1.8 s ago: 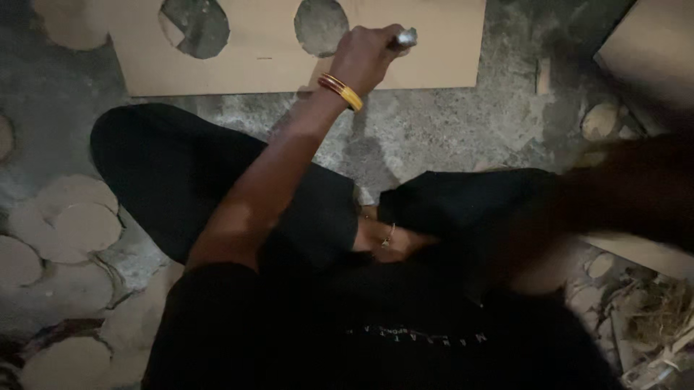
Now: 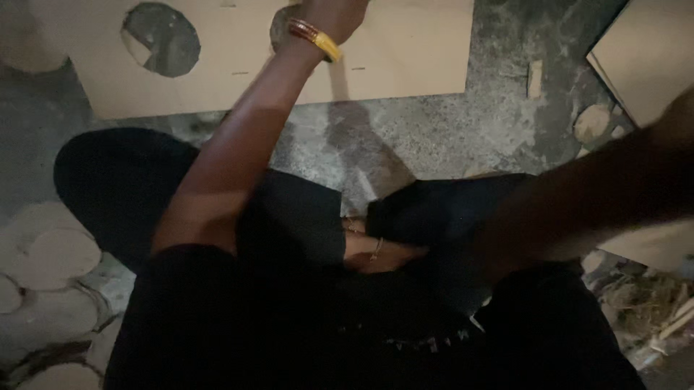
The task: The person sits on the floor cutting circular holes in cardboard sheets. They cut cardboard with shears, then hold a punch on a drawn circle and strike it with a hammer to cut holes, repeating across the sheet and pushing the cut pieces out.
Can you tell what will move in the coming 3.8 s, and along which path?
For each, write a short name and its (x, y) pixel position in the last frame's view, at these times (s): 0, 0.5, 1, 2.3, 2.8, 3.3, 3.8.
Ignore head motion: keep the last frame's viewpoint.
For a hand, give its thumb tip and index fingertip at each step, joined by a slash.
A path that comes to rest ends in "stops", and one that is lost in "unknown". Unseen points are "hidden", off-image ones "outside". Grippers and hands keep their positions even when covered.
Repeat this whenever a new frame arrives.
metal chisel punch: hidden outside (255, 77) (277, 39) (292, 39) (340, 34) (337, 26)
steel-handled hammer: hidden (454, 159) (419, 170) (375, 154) (377, 153) (578, 110) (422, 127)
right hand: outside (437, 167)/(437, 172) (401, 180)/(408, 184) (361, 167)/(363, 165) (362, 165)/(364, 164) (502, 130)/(505, 132) (399, 151)/(404, 145)

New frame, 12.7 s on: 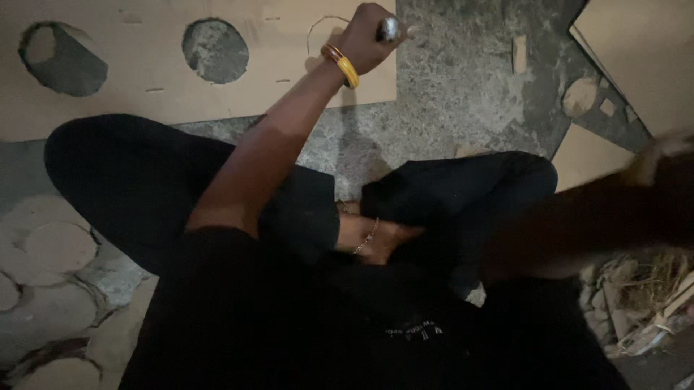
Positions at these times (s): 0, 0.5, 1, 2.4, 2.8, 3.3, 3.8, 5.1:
metal chisel punch: (385, 31) (383, 28) (381, 25) (376, 31) (387, 62) (332, 32) (274, 40) (274, 30)
steel-handled hammer: hidden (400, 159) (447, 135) (488, 127) (590, 148) (392, 160) (388, 157) (388, 154)
right hand: (692, 116)/outside (386, 176)/(393, 184) (432, 159)/(433, 164) (462, 158)/(459, 175) (512, 146)/(510, 159) (386, 166)/(387, 181) (379, 167)/(379, 184) (376, 164)/(378, 169)

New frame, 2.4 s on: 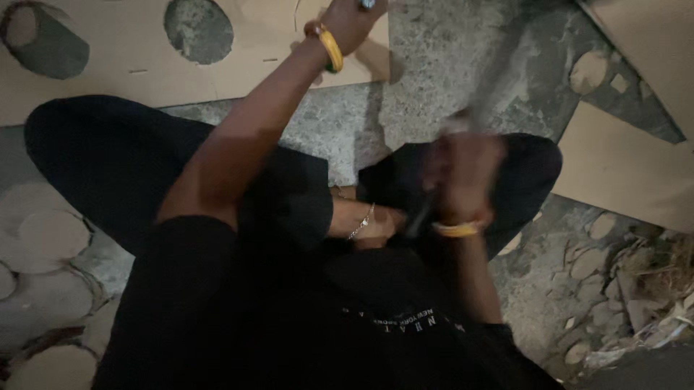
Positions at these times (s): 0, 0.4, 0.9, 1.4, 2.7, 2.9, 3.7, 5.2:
metal chisel punch: (365, 4) (378, 38) (318, 7) (256, 15) (259, 7) (288, 1) (319, 5) (336, 27)
steel-handled hammer: (483, 97) (587, 106) (386, 140) (382, 137) (383, 135) (392, 120) (389, 120) (393, 128)
left hand: (393, 7)/(388, 5) (399, 31)/(379, 40) outside (272, 0)/(283, 6) outside outside/(307, 4) (351, 5)/(339, 7) (349, 12)/(341, 8)
right hand: (456, 132)/(454, 150) (504, 110)/(504, 127) (380, 146)/(381, 162) (373, 148)/(374, 165) (370, 146)/(373, 151) (381, 137)/(387, 136) (376, 149)/(384, 157) (377, 163)/(380, 163)

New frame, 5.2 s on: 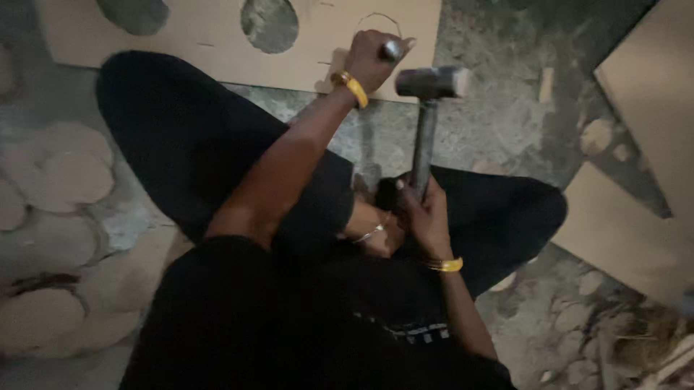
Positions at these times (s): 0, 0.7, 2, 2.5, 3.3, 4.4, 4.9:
cardboard sheet with round holes: (247, 24) (247, 24) (247, 24) (247, 24) (247, 24) (264, 11) outside
metal chisel punch: (388, 51) (360, 37) (372, 39) (370, 43) (408, 63) (384, 171) (384, 171)
steel-handled hammer: (423, 149) (423, 159) (427, 165) (430, 165) (634, 202) (462, 105) hidden
left hand: (403, 40)/(397, 36) (374, 3)/(374, 17) outside/(374, 20) (379, 6)/(372, 32) (424, 53)/(410, 63) (305, 83)/(301, 18) (285, 10)/outside
right hand: (402, 178)/(404, 178) (399, 179)/(404, 182) (400, 176)/(407, 188) (397, 176)/(404, 188) (544, 148)/(554, 147) (427, 97)/(426, 115) (560, 151)/(566, 155)

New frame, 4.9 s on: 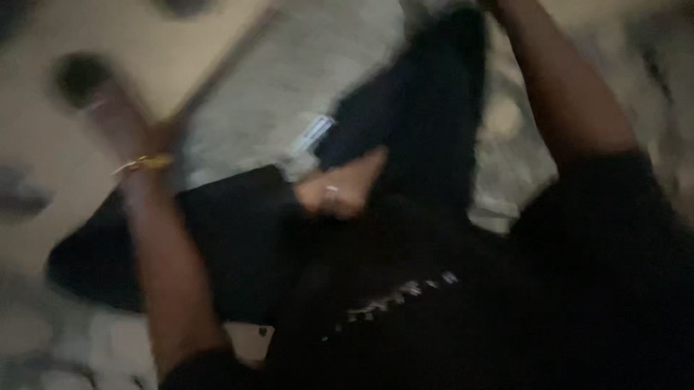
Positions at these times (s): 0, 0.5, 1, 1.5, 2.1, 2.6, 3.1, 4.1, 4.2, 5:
cardboard sheet with round holes: (87, 76) (192, 92) (306, 110) (328, 91) (347, 87) (356, 104) (361, 105) (369, 90) (372, 92) (378, 101)
large metal shears: hidden (493, 230) (512, 237) (516, 185) (445, 183) (449, 179) (451, 176) (456, 171) stops
right hand: outside (520, 202)/(550, 195) (471, 229)/(513, 235) (486, 218)/(483, 216) (456, 221)/(454, 226) (458, 219)/(455, 225) (457, 211)/(459, 206) (463, 213)/(463, 206) (463, 211)/(460, 206) (457, 208)/(458, 216)

